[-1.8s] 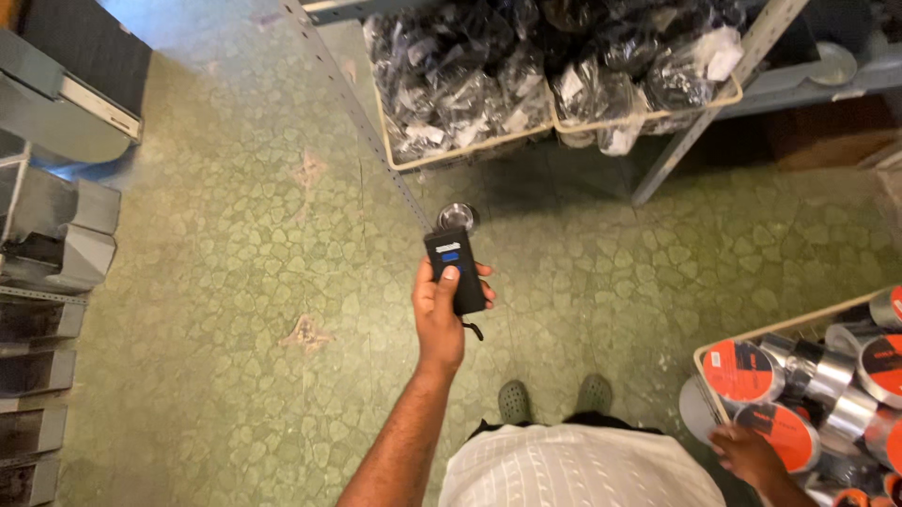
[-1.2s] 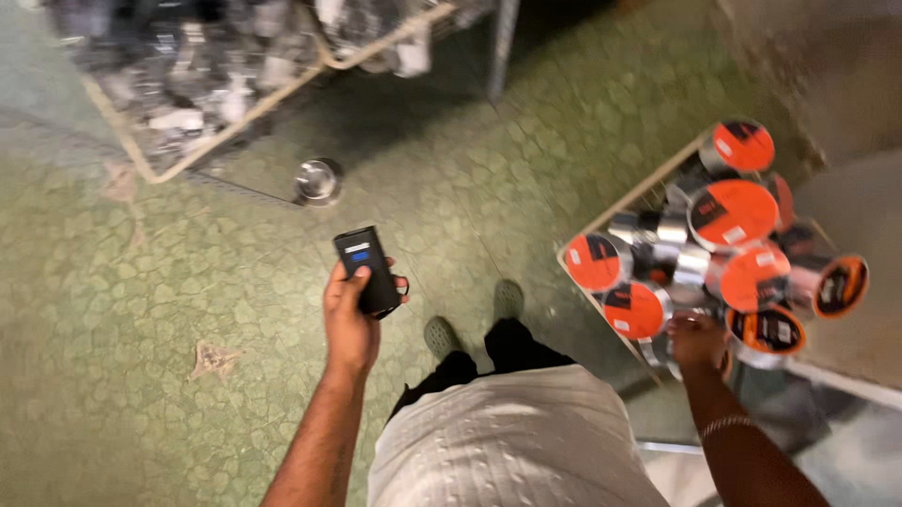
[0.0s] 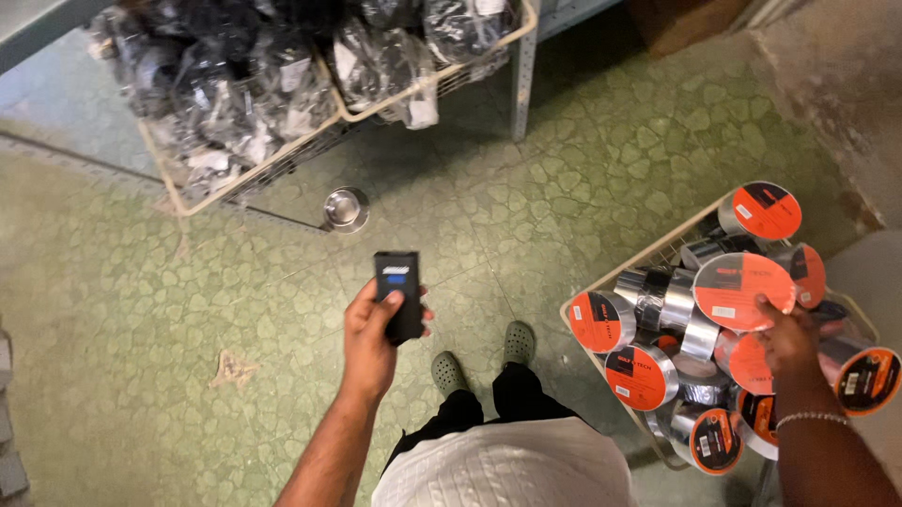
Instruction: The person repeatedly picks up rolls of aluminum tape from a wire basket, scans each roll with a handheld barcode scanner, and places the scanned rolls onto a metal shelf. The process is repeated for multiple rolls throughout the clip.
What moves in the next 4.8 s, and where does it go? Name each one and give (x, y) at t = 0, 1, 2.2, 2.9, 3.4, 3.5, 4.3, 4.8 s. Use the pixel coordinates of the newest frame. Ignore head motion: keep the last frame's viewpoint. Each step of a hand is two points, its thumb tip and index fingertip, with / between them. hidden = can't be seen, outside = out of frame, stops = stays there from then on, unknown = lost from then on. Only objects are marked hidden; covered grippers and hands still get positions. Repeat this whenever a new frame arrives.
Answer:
black handheld barcode scanner: (399, 294) (472, 295) (297, 335) (179, 316) (261, 300) (271, 295) (253, 279) (146, 301)
aluminum tape roll with orange label: (743, 292) (748, 309) (450, 196) (296, 219) (286, 186) (293, 183) (282, 173) (129, 94)
left hand: (397, 295)/(408, 283) (474, 295)/(483, 285) (290, 335)/(304, 315) (169, 315)/(182, 295) (252, 289)/(267, 294) (265, 282)/(278, 289) (250, 277)/(267, 266) (145, 307)/(141, 281)
right hand: (754, 295)/(765, 295) (757, 321)/(777, 320) (485, 185)/(470, 153) (327, 204)/(315, 168) (326, 172)/(319, 136) (333, 170)/(328, 138) (316, 153)/(312, 128) (156, 35)/(167, 47)

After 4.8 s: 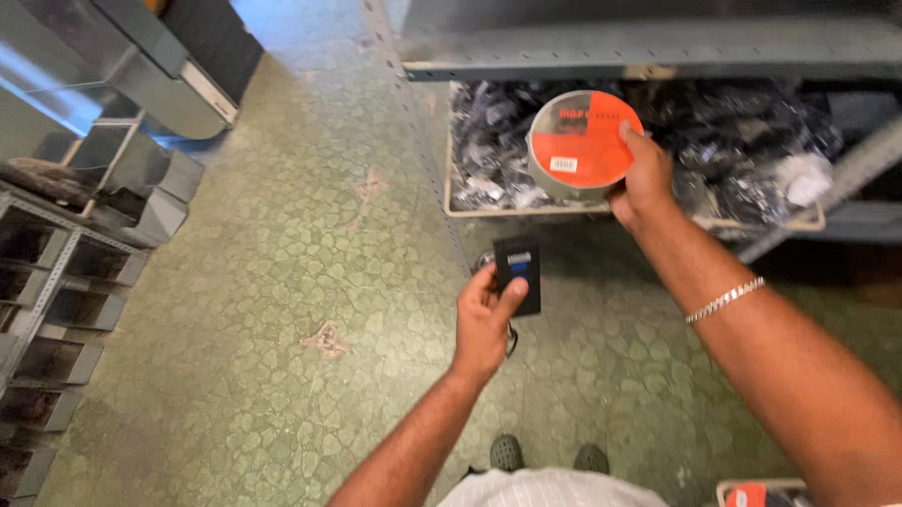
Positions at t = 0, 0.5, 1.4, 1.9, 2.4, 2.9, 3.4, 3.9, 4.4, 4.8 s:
black handheld barcode scanner: (519, 276) (465, 305) (456, 252) (469, 255) (534, 284) (748, 360) (787, 413) (775, 402) (647, 299) (569, 347)
aluminum tape roll with orange label: (584, 144) (488, 26) (493, 34) stops
aluminum tape roll with orange label: (747, 497) (747, 497) (747, 497) (747, 497) (747, 497) (747, 497) outside (844, 505) (839, 330) (647, 281)
left hand: (523, 281)/(519, 260) (473, 313)/(470, 293) (460, 255)/(461, 239) (472, 259)/(473, 248) (536, 281)/(542, 278) (759, 359)/(757, 359) (796, 410)/(792, 409) (790, 401)/(787, 399) (651, 296)/(656, 293) (570, 341)/(574, 341)
right hand: (624, 120)/(611, 126) (528, 3)/(530, 10) (523, 9)/(534, 27) (563, 36)/(572, 33) (766, 319)/(779, 305) outside outside outside (879, 355)/(857, 327) (687, 283)/(684, 256)

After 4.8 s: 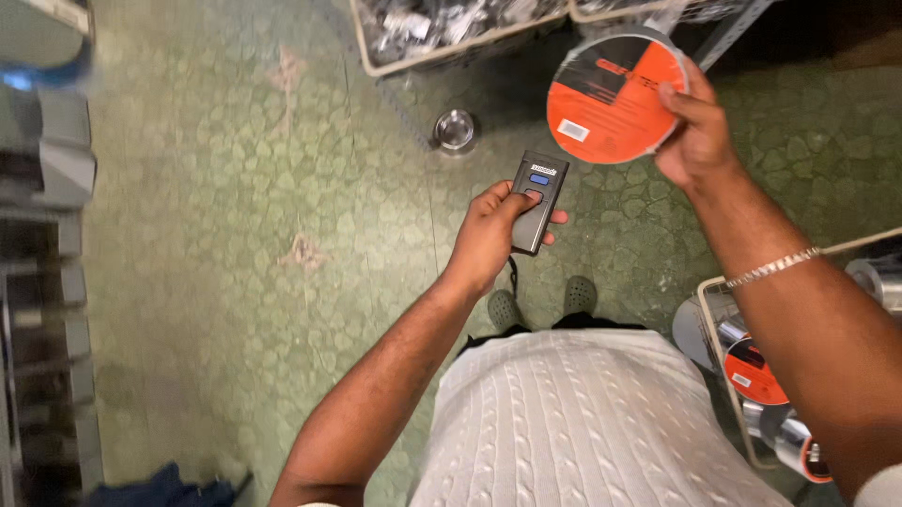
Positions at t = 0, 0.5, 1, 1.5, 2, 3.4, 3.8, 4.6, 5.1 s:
black handheld barcode scanner: (534, 201) (538, 198) (540, 178) (437, 30) (400, 109) (527, 86) (797, 103) (846, 214) (829, 219)
aluminum tape roll with orange label: (616, 97) (581, 87) (594, 76) outside outside outside stops
left hand: (534, 194)/(539, 193) (537, 190)/(543, 193) (543, 177)/(544, 178) (448, 38)/(429, 6) (405, 108)/(394, 90) (527, 81)/(537, 75) (810, 94)/(807, 93) (863, 210)/(841, 213) (843, 213)/(823, 223)
right hand: (664, 86)/(659, 52) (617, 78)/(609, 44) (628, 63)/(619, 37) outside outside (835, 217)/(848, 201) outside outside outside

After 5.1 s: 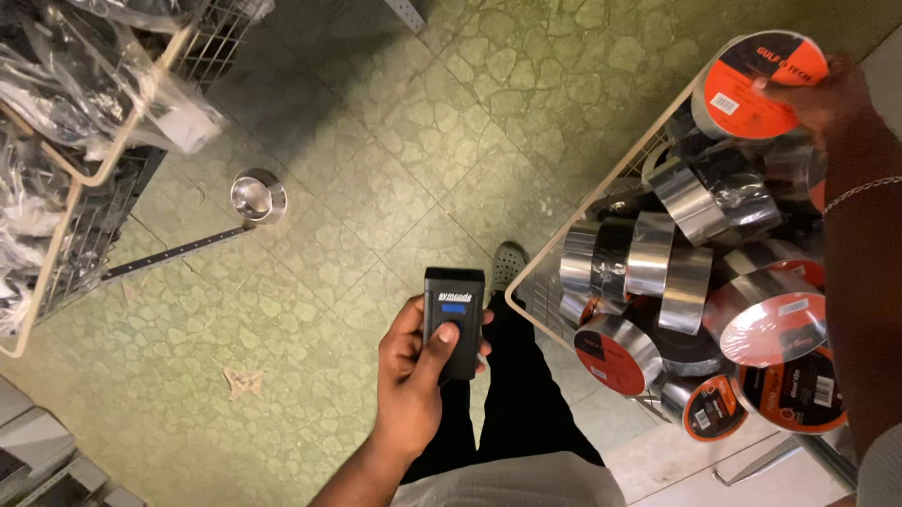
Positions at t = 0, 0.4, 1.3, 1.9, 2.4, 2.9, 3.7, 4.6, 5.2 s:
black handheld barcode scanner: (452, 323) (450, 334) outside outside outside outside outside outside outside
aluminum tape roll with orange label: (761, 86) (787, 72) (625, 236) (439, 329) (50, 480) outside outside outside outside
left hand: (450, 324)/(464, 310) (450, 340)/(464, 318) outside outside outside outside outside outside outside
right hand: (751, 83)/(774, 77) (798, 58)/(811, 70) (716, 172)/(725, 94) (526, 256)/(534, 199) (101, 397)/(100, 353) (19, 450)/outside (44, 444)/(16, 384) outside outside

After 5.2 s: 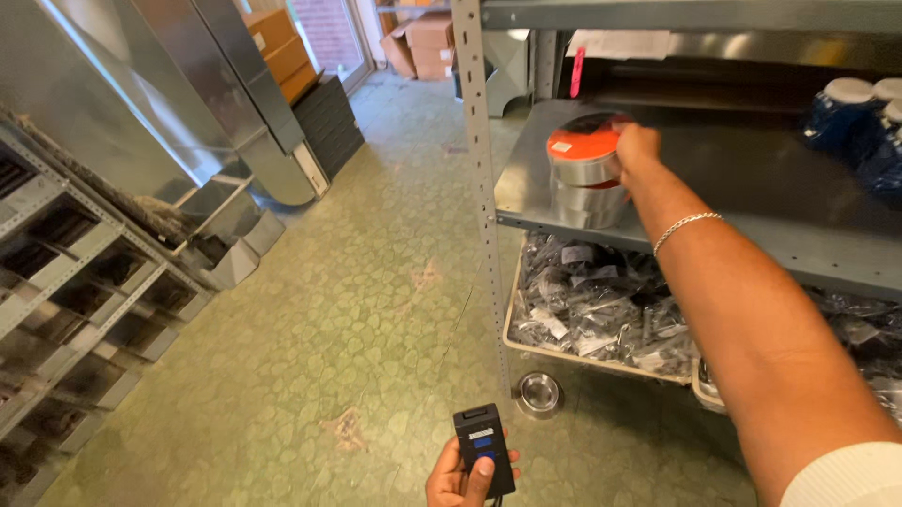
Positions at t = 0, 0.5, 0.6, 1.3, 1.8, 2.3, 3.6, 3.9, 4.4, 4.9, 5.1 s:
black handheld barcode scanner: (483, 451) (480, 445) (481, 446) (466, 454) (485, 453) outside outside outside outside outside outside
left hand: (488, 454)/(490, 431) (483, 445)/(484, 421) (484, 443)/(485, 423) (471, 457)/(470, 434) (491, 455)/(492, 432) outside outside outside outside outside outside
right hand: (611, 130)/(610, 125) (619, 138)/(627, 145) (624, 139)/(623, 136) (574, 201)/(622, 166) (595, 210)/(664, 173) (772, 464)/(797, 436) outside outside outside outside outside

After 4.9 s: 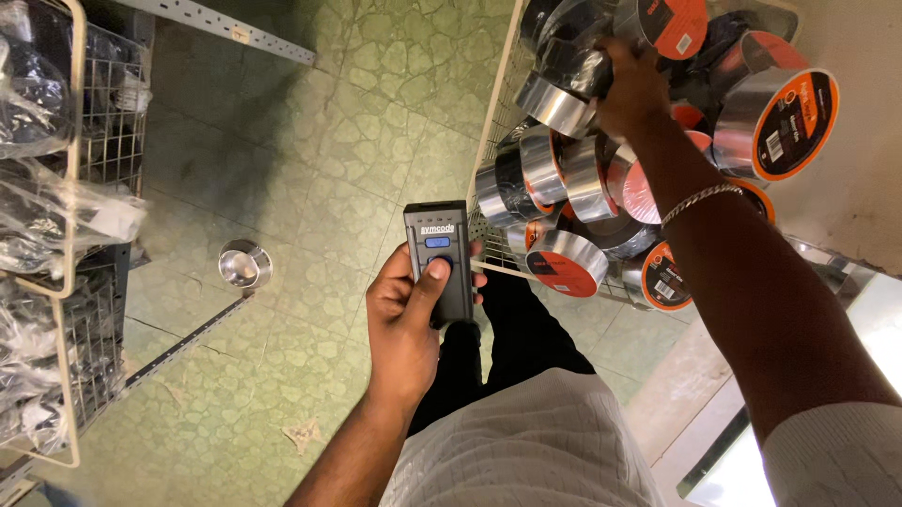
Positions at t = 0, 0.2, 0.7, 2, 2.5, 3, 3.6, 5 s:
black handheld barcode scanner: (440, 262) (434, 273) (442, 293) outside outside outside outside hidden
black duct tape roll with orange-rimmed label: (575, 68) (578, 68) (595, 51) (355, 157) outside outside outside outside
left hand: (444, 262)/(457, 244) (439, 276)/(453, 256) (445, 295)/(458, 276) outside/(230, 494) outside outside outside unknown
right hand: (595, 101)/(602, 42) (596, 101)/(607, 42) (611, 40)/(634, 56) (486, 81)/(425, 8) (78, 449)/(54, 410) (78, 484)/(41, 458) (41, 471)/(7, 444) outside

